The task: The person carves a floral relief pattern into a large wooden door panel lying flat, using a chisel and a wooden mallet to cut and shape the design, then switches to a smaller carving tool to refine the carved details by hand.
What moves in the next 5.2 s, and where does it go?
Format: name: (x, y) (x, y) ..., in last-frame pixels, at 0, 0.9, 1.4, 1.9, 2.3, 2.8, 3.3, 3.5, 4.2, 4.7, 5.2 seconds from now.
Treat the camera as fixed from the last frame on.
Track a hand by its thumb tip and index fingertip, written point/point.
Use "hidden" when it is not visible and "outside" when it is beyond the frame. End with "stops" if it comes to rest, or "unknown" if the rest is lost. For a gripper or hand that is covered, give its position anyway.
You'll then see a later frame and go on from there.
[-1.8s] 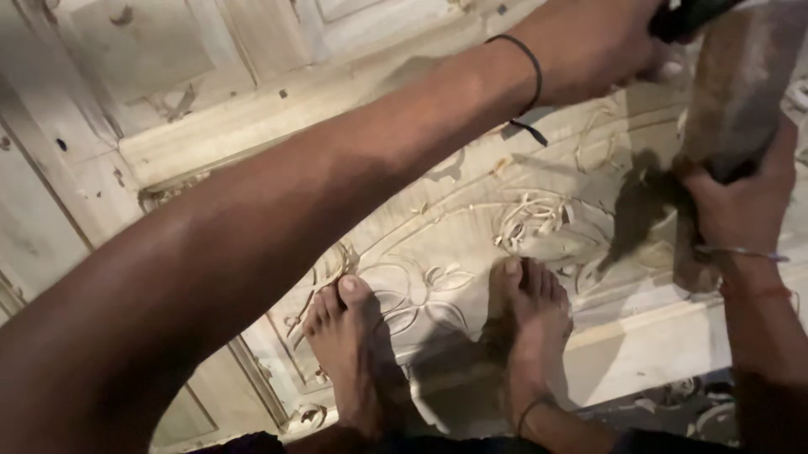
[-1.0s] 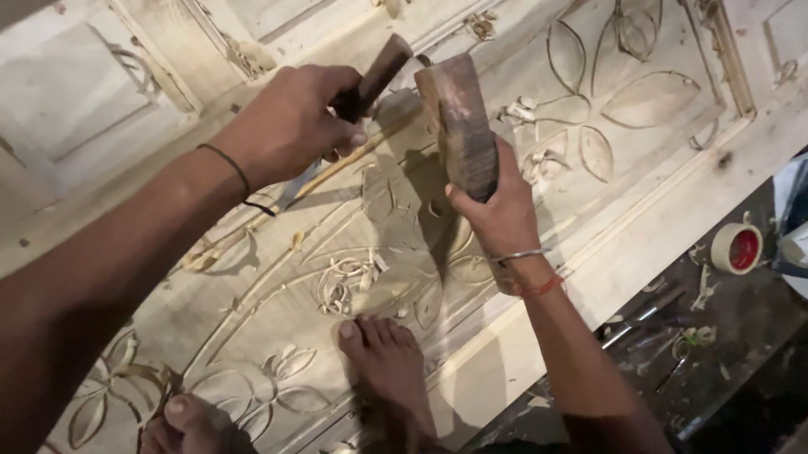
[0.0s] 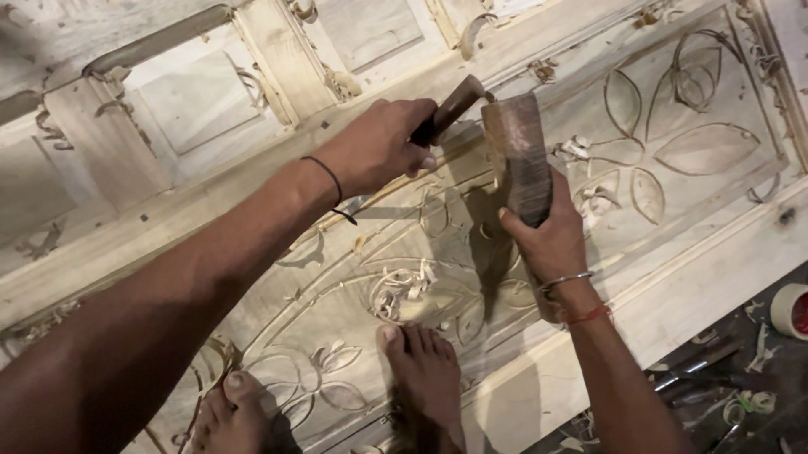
dark-handled chisel: (427, 130) (460, 126) (457, 134) (460, 134) (445, 130) (451, 139) (440, 141) (434, 145) (434, 150) (435, 157) (418, 156)
wooden block mallet: (523, 174) (575, 143) (569, 132) (593, 207) (589, 196) (563, 131) (578, 137) (555, 130) (565, 143) (538, 146) (577, 209)
left hand: (430, 155)/(423, 139) (454, 151)/(454, 132) (452, 158)/(455, 137) (452, 151)/(459, 121) (444, 156)/(442, 132) (447, 163)/(450, 135) (438, 168)/(438, 139) (438, 166)/(438, 139) (426, 169)/(431, 153) (416, 164)/(434, 151) (409, 171)/(421, 152)
right hand: (502, 212)/(539, 165) (543, 183)/(586, 141) (551, 163)/(565, 162) (541, 169)/(551, 173) (549, 170)/(553, 179) (547, 161)/(546, 169) (544, 167)/(543, 178) (538, 169)/(541, 176) (538, 173)/(543, 172) (549, 165)/(554, 167) (531, 184)/(542, 166)

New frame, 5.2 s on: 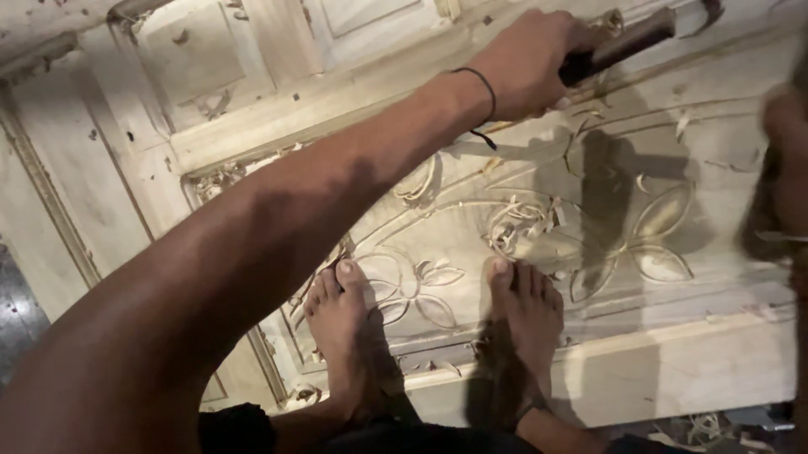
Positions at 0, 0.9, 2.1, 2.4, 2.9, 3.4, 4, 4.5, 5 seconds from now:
dark-handled chisel: (578, 68) (542, 69) (590, 63) (587, 67) (577, 81) (560, 79) (539, 79) (566, 45) (576, 67)
wooden block mallet: (780, 177) (745, 106) (780, 179) (783, 106) (722, 93) (753, 181) (736, 109) (720, 128) (734, 94)
left hand: (561, 86)/(583, 64) (525, 97)/(534, 83) (584, 88)/(589, 65) (581, 93)/(594, 67) (577, 79)/(609, 52) (554, 110)/(560, 80) (538, 109)/(546, 76) (564, 80)/(576, 42) (569, 91)/(578, 70)
right hand: (720, 131)/(745, 111) (686, 151)/(774, 81) (699, 134)/(761, 87) (698, 135)/(751, 88) (691, 149)/(764, 70) (697, 148)/(735, 114) (686, 161)/(746, 116) (659, 176)/(759, 108) (696, 143)/(721, 128)

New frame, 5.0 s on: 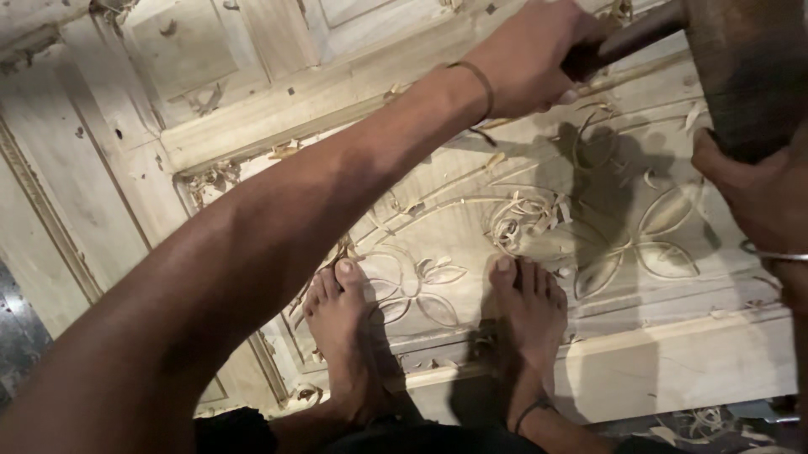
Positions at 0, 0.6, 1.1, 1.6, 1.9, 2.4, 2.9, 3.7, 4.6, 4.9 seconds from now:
dark-handled chisel: (585, 61) (583, 65) (564, 75) (548, 86) (546, 90) (536, 95) (522, 103) (564, 60) (573, 70) (571, 74)
wooden block mallet: (750, 88) (760, 92) (773, 102) (701, 101) (688, 105) (771, 117) (669, 120) (724, 128) (739, 97) (729, 96)
left hand: (578, 86)/(587, 64) (571, 92)/(579, 64) (556, 106)/(563, 77) (542, 107)/(548, 84) (539, 115)/(547, 89) (529, 125)/(538, 98) (517, 129)/(526, 108) (553, 96)/(560, 64) (565, 99)/(579, 68) (563, 104)/(572, 76)
right hand: (709, 140)/(734, 123) (698, 142)/(744, 100) (691, 153)/(757, 91) (669, 161)/(745, 73) (689, 164)/(735, 124) (702, 149)/(713, 148) (655, 173)/(733, 96) (659, 175)/(744, 124) (686, 140)/(717, 130) (692, 142)/(762, 92)

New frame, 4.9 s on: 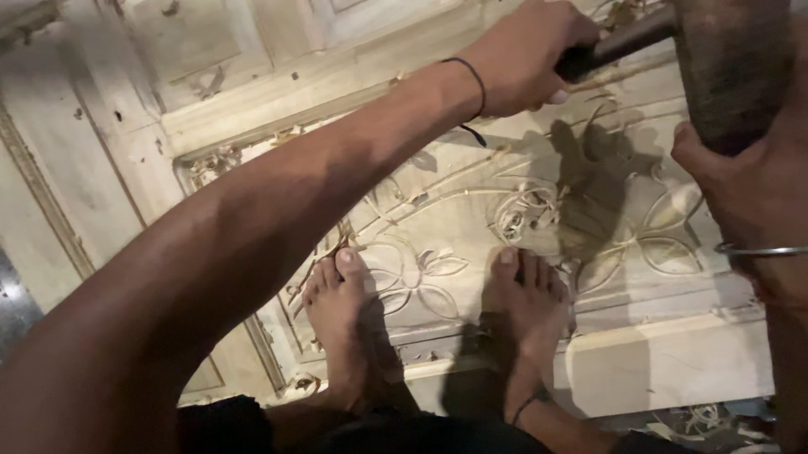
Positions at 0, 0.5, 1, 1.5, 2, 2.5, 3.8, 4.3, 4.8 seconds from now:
dark-handled chisel: (578, 62) (569, 65) (566, 65) (557, 76) (551, 77) (516, 85) hidden hidden hidden
wooden block mallet: (739, 86) (776, 104) (751, 139) (713, 90) (752, 103) (699, 98) hidden hidden hidden
left hand: (570, 93)/(579, 64) (559, 98)/(558, 73) (562, 95)/(564, 64) (548, 96)/(555, 78) (537, 107)/(543, 76) (510, 112)/(513, 91) unknown
right hand: (699, 132)/(773, 81) (685, 128)/(769, 47) (719, 118)/(711, 99) (684, 141)/(723, 106) (677, 140)/(713, 111) (666, 164)/(719, 99) (442, 250)/(440, 215) (329, 234)/(332, 207) (373, 277)/(385, 260)

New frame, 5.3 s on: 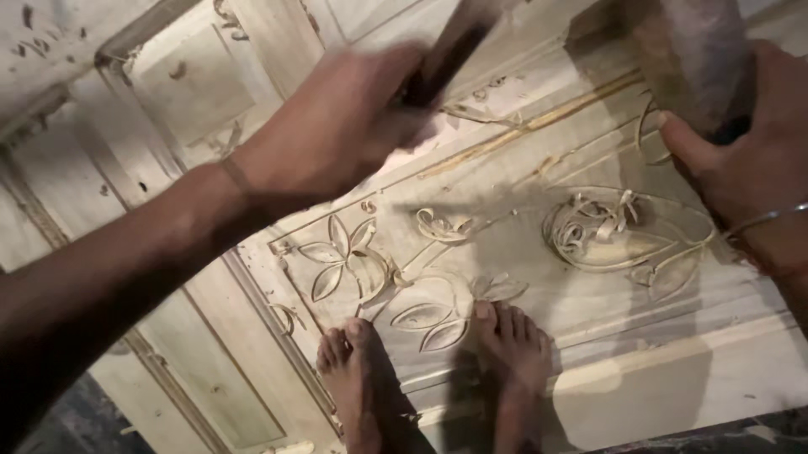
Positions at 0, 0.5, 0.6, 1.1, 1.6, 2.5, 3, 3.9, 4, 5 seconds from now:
dark-handled chisel: (427, 83) (515, 119) (512, 123) (518, 126) (521, 122) (509, 136) (503, 140) (497, 146) (600, 86) (578, 108)
wooden block mallet: (698, 76) (721, 109) (727, 116) hidden hidden hidden hidden hidden (790, 154) (764, 137)
left hand: (453, 115)/(433, 94) (611, 49)/(586, 72) (618, 57)/(598, 79) (633, 98)/(610, 107) (648, 90)/(611, 104) (675, 84)/(628, 106) (668, 83)/(615, 105) (605, 107)/(575, 120) (600, 112)/(577, 117) (566, 141)/(593, 101)
right hand: (490, 328)/(495, 304) (482, 350)/(485, 314) (486, 361)/(486, 314) (485, 330)/(491, 312) (486, 328)/(492, 313) (488, 331)/(496, 316) (486, 327)/(496, 316) (488, 330)/(498, 315) (488, 334)/(496, 315) (490, 343)/(491, 318)

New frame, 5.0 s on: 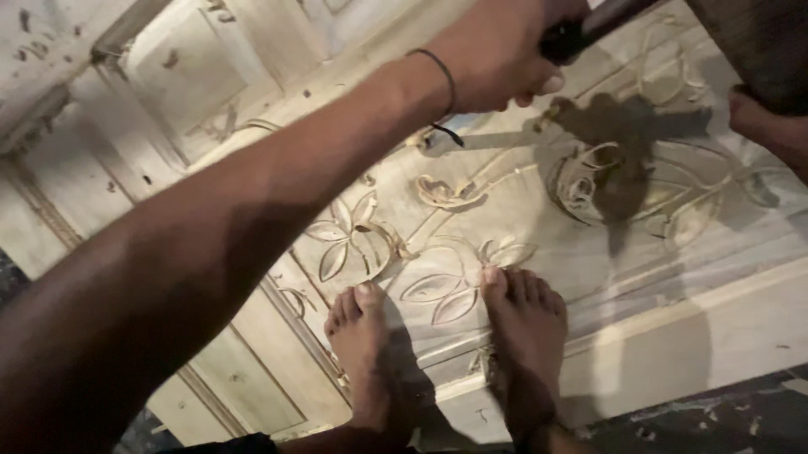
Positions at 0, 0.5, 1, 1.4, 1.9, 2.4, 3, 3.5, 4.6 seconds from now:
dark-handled chisel: (564, 42) (495, 82) (482, 100) (478, 106) (468, 105) (471, 104) (473, 104) (458, 115) (547, 45)
wooden block mallet: (764, 50) (767, 162) hidden hidden hidden hidden hidden hidden hidden
left hand: (554, 78)/(579, 34) (597, 10)/(579, 37) (605, 17)/(569, 55) (610, 29)/(567, 59) (583, 30)/(565, 63) unknown

